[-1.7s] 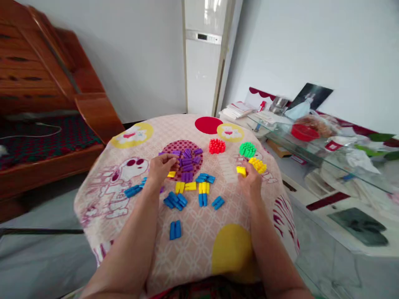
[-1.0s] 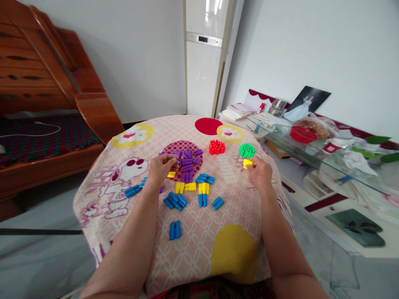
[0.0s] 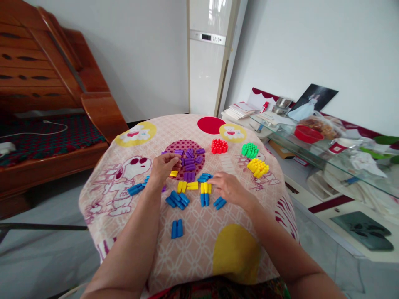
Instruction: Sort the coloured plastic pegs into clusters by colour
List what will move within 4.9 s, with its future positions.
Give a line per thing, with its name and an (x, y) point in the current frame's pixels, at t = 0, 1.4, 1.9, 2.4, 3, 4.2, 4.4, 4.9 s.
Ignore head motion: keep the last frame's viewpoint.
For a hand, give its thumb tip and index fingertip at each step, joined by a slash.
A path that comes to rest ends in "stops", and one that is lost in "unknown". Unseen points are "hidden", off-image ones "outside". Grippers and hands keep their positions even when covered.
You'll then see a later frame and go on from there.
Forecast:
yellow plastic peg: (206, 189) (236, 180) (241, 178) (253, 163) hidden hidden hidden hidden
yellow plastic peg: (193, 186) (193, 186) (193, 186) (193, 186) (193, 186) (242, 173) (260, 174) (265, 171)
left hand: (179, 160)/(180, 158) (180, 160)/(181, 159) (179, 160)/(181, 159) (179, 160)/(180, 159) (176, 159)/(177, 157) (170, 157)/(171, 155) stops
right hand: (215, 187)/(209, 187) (236, 180)/(239, 184) (243, 179)/(245, 184) (249, 168)/(252, 169) (212, 180)/(210, 180) (241, 177)/(238, 168) (261, 179)/(261, 172) (266, 174)/(266, 169)

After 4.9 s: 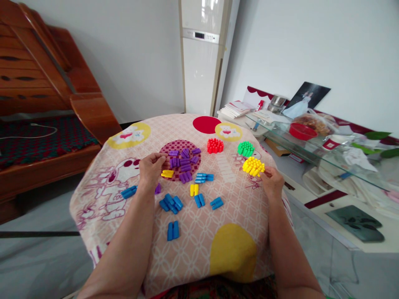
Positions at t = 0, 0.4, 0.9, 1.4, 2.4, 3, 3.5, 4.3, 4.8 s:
yellow plastic peg: (195, 190) (195, 190) (192, 188) (241, 172) hidden hidden hidden hidden hidden
yellow plastic peg: (167, 174) (167, 174) (167, 174) (167, 174) (170, 177) (211, 182) (235, 184) (257, 176) hidden
left hand: (166, 159)/(166, 156) (166, 159)/(167, 157) (165, 158)/(166, 157) (167, 159)/(168, 156) (176, 174)/(173, 174) (210, 187)/(213, 180) (210, 185)/(213, 176) (167, 160)/(169, 157) (141, 184)/(144, 174)
right hand: (262, 172)/(262, 168) (249, 173)/(246, 170) (194, 193)/(192, 193) (244, 174)/(242, 173) (229, 180)/(226, 179) (212, 188)/(209, 186) (237, 186)/(236, 186) (259, 177)/(258, 176) (234, 193)/(233, 197)

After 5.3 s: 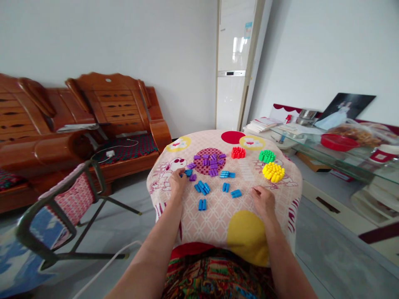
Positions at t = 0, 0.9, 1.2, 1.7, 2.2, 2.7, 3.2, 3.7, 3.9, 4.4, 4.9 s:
blue plastic peg: (188, 173) (193, 172) (192, 169) (214, 175) (241, 188) (249, 174) (246, 169) (245, 169) (246, 168) (243, 170) (243, 172)
blue plastic peg: (236, 194) (236, 194) (236, 194) (236, 194) (236, 194) (236, 194) (241, 198) (223, 178) stops
blue plastic peg: (224, 174) (224, 174) (224, 174) (224, 174) (224, 174) (224, 174) (224, 174) (220, 167) stops
blue plastic peg: (204, 188) (204, 188) (204, 188) (204, 188) (204, 188) (204, 188) (204, 188) (204, 188) (204, 188) (199, 174) (237, 165)
left hand: (184, 175)/(185, 170) (191, 173)/(191, 167) (191, 171)/(191, 166) (211, 174)/(213, 170) (238, 186)/(241, 185) (232, 186)/(237, 185) (243, 202)/(247, 196) (224, 181)/(230, 177) (219, 183)/(224, 176) (199, 174)/(199, 172) (235, 168)/(237, 165)
right hand: (253, 189)/(250, 193) (253, 190)/(251, 193) (253, 190)/(251, 193) (252, 189)/(250, 192) (244, 194)/(242, 193) (251, 179)/(249, 181) (248, 172)/(248, 173) (248, 172)/(248, 172) (247, 172)/(247, 173) (244, 174)/(245, 175) (246, 172)/(245, 171)

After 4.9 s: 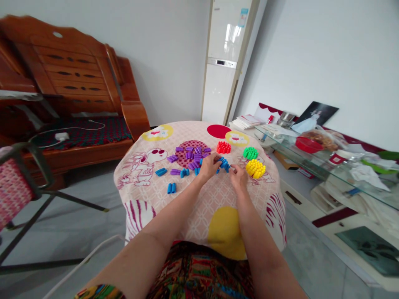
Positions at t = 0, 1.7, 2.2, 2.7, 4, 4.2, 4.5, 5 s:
blue plastic peg: (204, 163) (204, 163) (204, 163) hidden hidden hidden (204, 162) (220, 163)
blue plastic peg: (185, 173) (185, 173) (186, 171) (217, 158) (227, 162) hidden hidden hidden
left hand: (219, 163)/(222, 160) (223, 169)/(225, 160) (186, 173)/(187, 170) (212, 158)/(219, 156) (219, 163)/(230, 158) (210, 155)/(218, 150) (205, 161)/(206, 158) (214, 162)/(221, 162)

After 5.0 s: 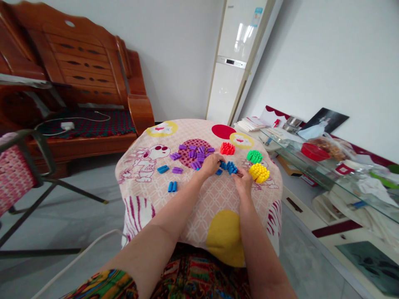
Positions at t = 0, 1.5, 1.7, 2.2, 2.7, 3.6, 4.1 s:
blue plastic peg: (207, 173) (207, 173) (207, 173) (207, 173) (212, 170) (221, 164) (223, 166)
blue plastic peg: (219, 172) (222, 169) (228, 172) hidden hidden hidden hidden
left hand: (218, 163)/(225, 163) (223, 173)/(225, 172) (228, 175)/(230, 172) (231, 177)/(227, 161) (224, 174)/(224, 162) (223, 164)/(222, 164) (222, 171)/(224, 167)

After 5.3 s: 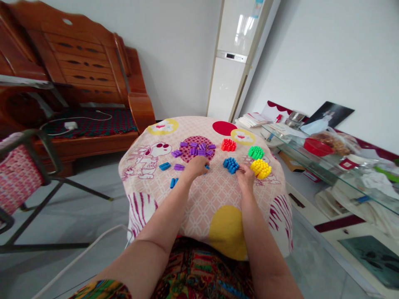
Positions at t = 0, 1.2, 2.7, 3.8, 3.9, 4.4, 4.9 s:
blue plastic peg: (165, 166) (165, 166) (167, 170) (227, 159) (227, 159) hidden hidden
blue plastic peg: (206, 167) (228, 167) hidden hidden hidden hidden hidden
left hand: (206, 171)/(209, 168) (227, 166)/(227, 163) (168, 167)/(170, 165) (224, 155)/(227, 157) (223, 156)/(228, 158) (194, 158)/(196, 156) (178, 185)/(180, 183)

